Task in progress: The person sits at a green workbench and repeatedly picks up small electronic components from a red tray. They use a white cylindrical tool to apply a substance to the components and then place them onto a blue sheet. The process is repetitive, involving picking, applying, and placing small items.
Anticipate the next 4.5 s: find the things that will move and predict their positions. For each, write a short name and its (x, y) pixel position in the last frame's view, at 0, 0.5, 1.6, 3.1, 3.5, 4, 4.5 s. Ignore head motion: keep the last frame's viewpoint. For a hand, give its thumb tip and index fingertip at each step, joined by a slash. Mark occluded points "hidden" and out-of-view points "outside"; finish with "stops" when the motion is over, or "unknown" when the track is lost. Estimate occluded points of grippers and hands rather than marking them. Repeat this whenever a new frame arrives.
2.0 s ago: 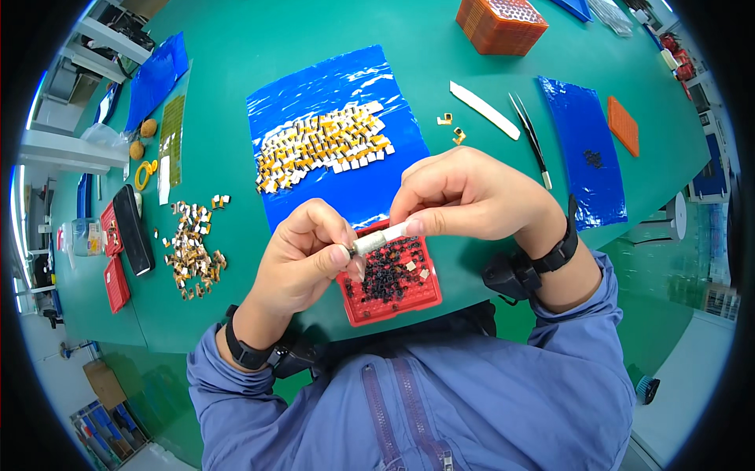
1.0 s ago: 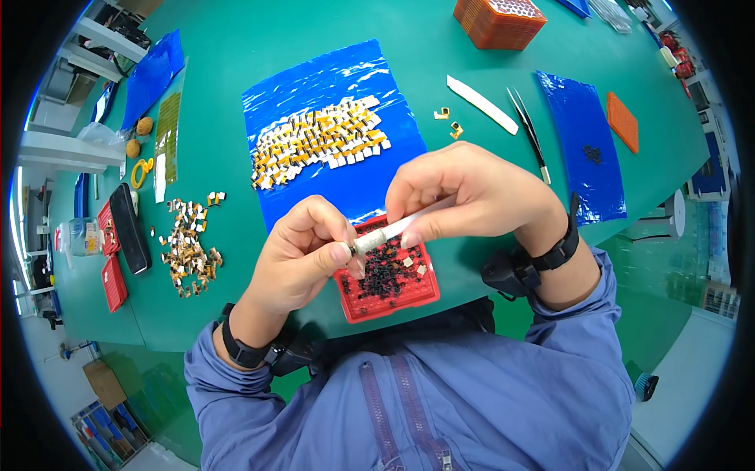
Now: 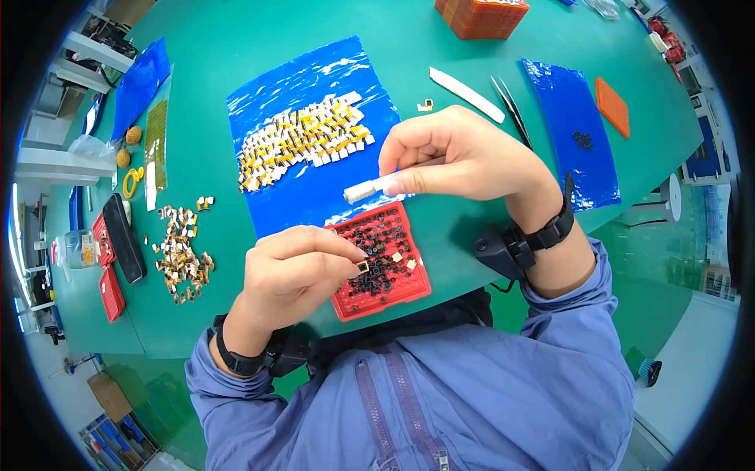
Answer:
white cylindrical pen-like tool: (392, 180) (391, 169) (375, 148) (368, 201) (375, 205) (375, 219) (382, 225)
small gold and white electronic component: (362, 267) (362, 265) (305, 162) hidden hidden hidden hidden
small gold and white electronic component: hidden hidden hidden (317, 215) (327, 227) (329, 238) (335, 245)
left hand: (346, 269)/(350, 269) (348, 266)/(355, 267) (301, 163)/(293, 161) (305, 218)/(311, 207) (315, 227)/(310, 218) (317, 237)/(307, 229) (325, 247)/(312, 236)
right hand: (393, 193)/(396, 181) (391, 179)/(394, 170) (379, 156)/(381, 150) (369, 197)/(368, 206) (370, 206)/(374, 210) (380, 221)/(383, 220) (389, 231)/(388, 223)

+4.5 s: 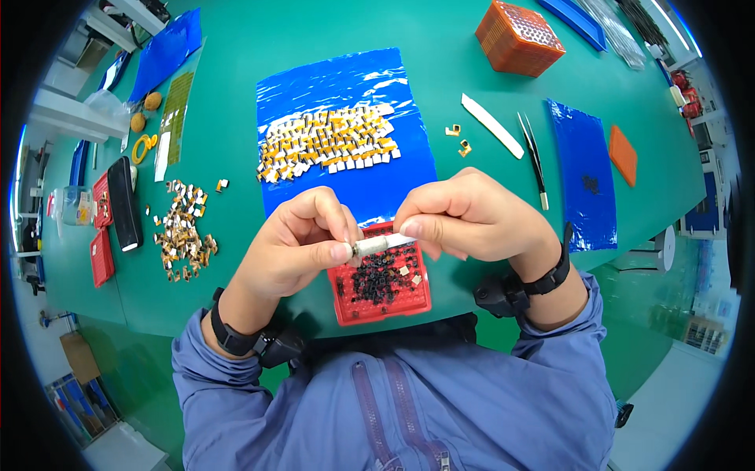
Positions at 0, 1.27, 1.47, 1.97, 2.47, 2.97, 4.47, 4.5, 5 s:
white cylindrical pen-like tool: (401, 238) (419, 221) (417, 184) (402, 177) (402, 176) (408, 175) (399, 217) (399, 219) (399, 224)
small gold and white electronic component: (355, 250) (360, 260) (330, 213) (317, 164) (323, 157) hidden hidden hidden hidden
small gold and white electronic component: hidden hidden hidden hidden hidden (200, 192) (344, 222) (345, 223) (349, 234)
left hand: (345, 250)/(333, 238) (352, 257)/(342, 248) (325, 213)/(321, 208) (312, 164)/(307, 162) (317, 157)/(309, 150) (199, 194)/(192, 189) (331, 216)/(342, 214) (331, 218)/(342, 214) (336, 226)/(330, 223)
right hand: (408, 245)/(407, 237) (419, 227)/(424, 219) (418, 189)/(422, 189) (407, 182)/(409, 177) (406, 182)/(414, 177) (415, 179)/(420, 176) (404, 207)/(403, 220) (404, 209)/(402, 222) (401, 241)/(401, 228)

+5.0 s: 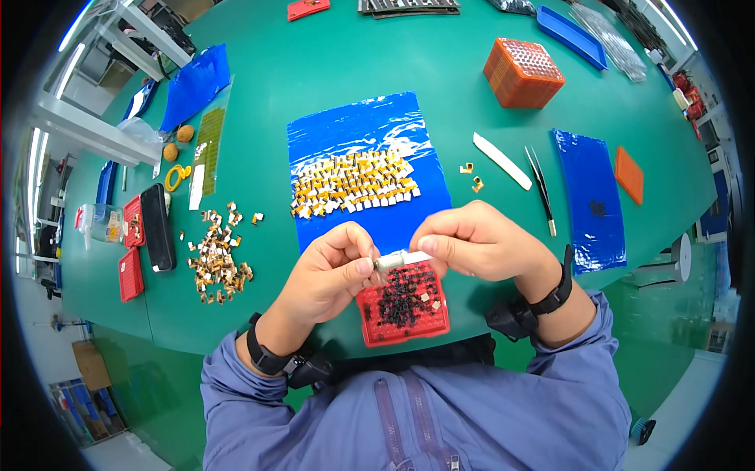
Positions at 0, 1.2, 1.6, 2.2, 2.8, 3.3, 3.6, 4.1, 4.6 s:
white cylindrical pen-like tool: (419, 256) (424, 267) (423, 271) (430, 255) (423, 224) (422, 227) (423, 225) (424, 235) (414, 250)
small gold and white electronic component: (375, 265) (382, 280) (381, 285) (379, 281) (340, 203) (342, 203) hidden hidden hidden
small gold and white electronic component: hidden hidden hidden hidden hidden hidden hidden (249, 214) (374, 253)
left hand: (364, 258)/(359, 255) (373, 277)/(369, 270) (374, 285)/(369, 278) (370, 274)/(369, 270) (333, 203)/(326, 199) (335, 201)/(328, 194) (248, 204)/(238, 194) (242, 214)/(234, 216) (366, 251)/(363, 246)
right hand: (421, 270)/(421, 259) (428, 273)/(430, 268) (428, 274)/(429, 266) (434, 258)/(437, 250) (427, 230)/(433, 224) (430, 230)/(435, 223) (429, 230)/(436, 225) (429, 241)/(434, 232) (421, 255)/(416, 254)

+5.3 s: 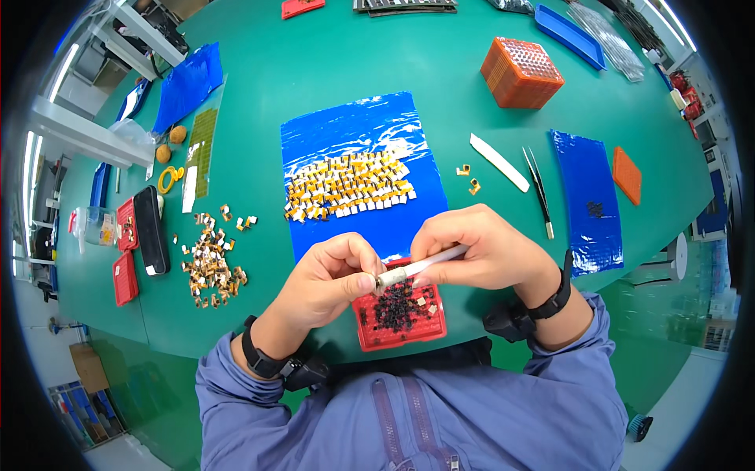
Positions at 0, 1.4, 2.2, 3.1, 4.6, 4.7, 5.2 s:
white cylindrical pen-like tool: (419, 266) (432, 273) (427, 244) (426, 222) (515, 327) (506, 357) (487, 370)
flat blade with white taped handle: (500, 162) (500, 162) (500, 162) (500, 162) (464, 311) (452, 344) (434, 358)
small gold and white electronic component: (377, 281) (380, 298) (323, 310) (383, 346) (387, 344) (387, 346) (388, 350)
left hand: (368, 279)/(366, 273) (374, 297)/(368, 289) (318, 313)/(313, 303) (369, 356)/(374, 347) (377, 346)/(377, 344) (378, 351)/(378, 347) (379, 357)/(381, 351)
right hand: (418, 268)/(415, 267) (436, 283)/(439, 267) (431, 251)/(443, 241) (428, 232)/(428, 227) (476, 320)/(456, 296) (461, 357)/(442, 336) (444, 369)/(430, 354)

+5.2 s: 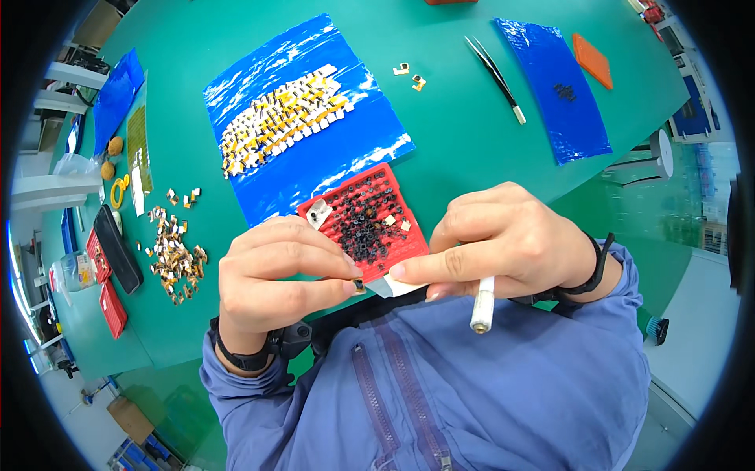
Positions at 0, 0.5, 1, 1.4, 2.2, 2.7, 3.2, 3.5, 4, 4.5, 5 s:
white cylindrical pen-like tool: (487, 284) (480, 294) (471, 313) (458, 320) (442, 301) (441, 296) (457, 287) (449, 294) (439, 279) (435, 287) (445, 296)
flat blade with white taped handle: (415, 283) (408, 295) (419, 276) (408, 274) (409, 245) (406, 242) (418, 238) (416, 247) (410, 233) (406, 238) (408, 244)
small gold and white electronic component: (359, 286) (356, 302) (336, 322) (316, 321) (311, 298) (308, 284) (309, 279) (310, 277) (311, 272) (313, 280) (324, 281)
left hand: (351, 298)/(350, 289) (350, 308)/(346, 298) (332, 318)/(325, 316) (307, 321)/(304, 310) (299, 285)/(301, 262) (299, 289)/(298, 266) (299, 291)/(295, 266) (301, 288)/(294, 265) (310, 271)/(302, 251) (304, 279)/(306, 264) (315, 278)/(315, 268)
right hand: (434, 295)/(409, 277) (427, 300)/(405, 284) (417, 307)/(387, 298) (402, 292)/(371, 295) (394, 259)/(368, 259) (384, 254)/(362, 261) (397, 254)/(374, 261) (406, 262)/(378, 267) (403, 247)/(373, 249) (393, 243)/(363, 255) (392, 250)/(381, 264)

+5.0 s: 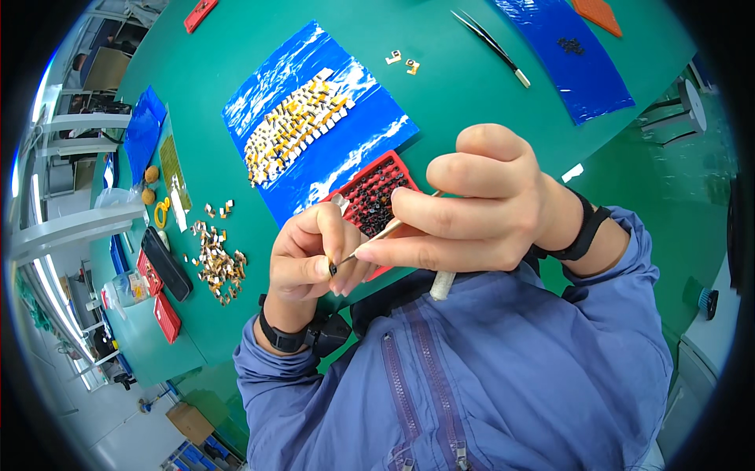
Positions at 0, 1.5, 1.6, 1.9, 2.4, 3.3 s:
white cylindrical pen-like tool: (446, 276) (501, 274) (501, 274) (497, 274) (492, 271) (482, 269)
flat blade with white taped handle: (393, 226) (448, 235) (448, 235) (446, 235) (443, 233) (444, 226)
small gold and white electronic component: (332, 268) (381, 256) (381, 255) (381, 252) (381, 249) (377, 246)
left hand: (321, 265)/(324, 258) (373, 268)/(378, 269) (374, 267)/(379, 269) (374, 264)/(381, 266) (376, 266)/(384, 261) (377, 267)/(379, 255)
right hand: (393, 234)/(374, 248) (445, 263)/(426, 248) (445, 263)/(426, 248) (444, 262)/(426, 248) (440, 260)/(424, 243) (437, 251)/(416, 233)

